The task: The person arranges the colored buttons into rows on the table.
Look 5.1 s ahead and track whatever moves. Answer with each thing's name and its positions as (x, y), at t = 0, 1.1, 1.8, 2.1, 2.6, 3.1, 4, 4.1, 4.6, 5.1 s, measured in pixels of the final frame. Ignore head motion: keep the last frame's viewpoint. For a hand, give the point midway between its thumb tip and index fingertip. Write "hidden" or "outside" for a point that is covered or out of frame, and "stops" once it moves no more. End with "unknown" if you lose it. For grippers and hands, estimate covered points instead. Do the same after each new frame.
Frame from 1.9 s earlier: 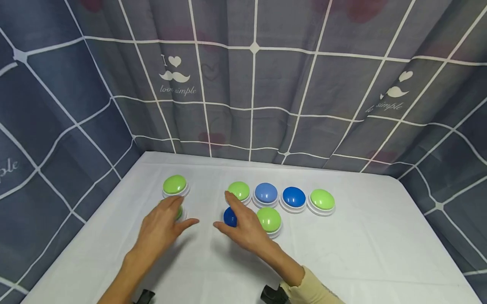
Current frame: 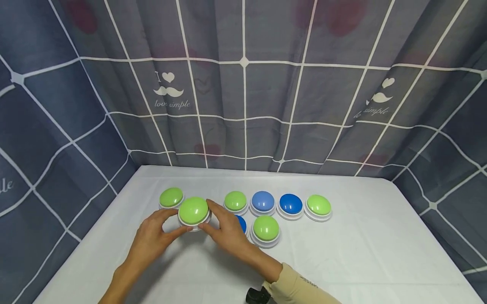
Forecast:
green button with white base: (194, 212) (266, 205) (296, 220) (297, 228) (300, 231) (300, 232) (296, 232) stops
left hand: (182, 223) (256, 216) (286, 231) (288, 237) (290, 240) (289, 243) (240, 214) (223, 209) (161, 205) (164, 204)
right hand: (199, 214) (274, 210) (305, 226) (305, 233) (307, 235) (307, 237) (270, 224) (254, 222) (181, 222) (174, 208)

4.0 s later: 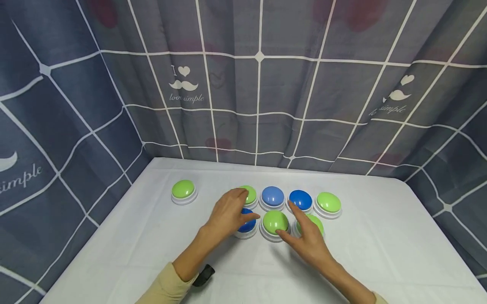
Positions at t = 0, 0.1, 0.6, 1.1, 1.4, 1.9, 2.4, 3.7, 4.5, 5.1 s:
green button with white base: (183, 191) (183, 191) (183, 191) (184, 192) (183, 191) (187, 185) (214, 170) (340, 214) (345, 235) hidden
left hand: (251, 208) (235, 203) (175, 197) (177, 196) (176, 197) (178, 189) (204, 178) (328, 223) (335, 245) unknown
right hand: (281, 219) (265, 216) (194, 214) (187, 200) (186, 197) (189, 189) (219, 172) (352, 218) (355, 239) unknown

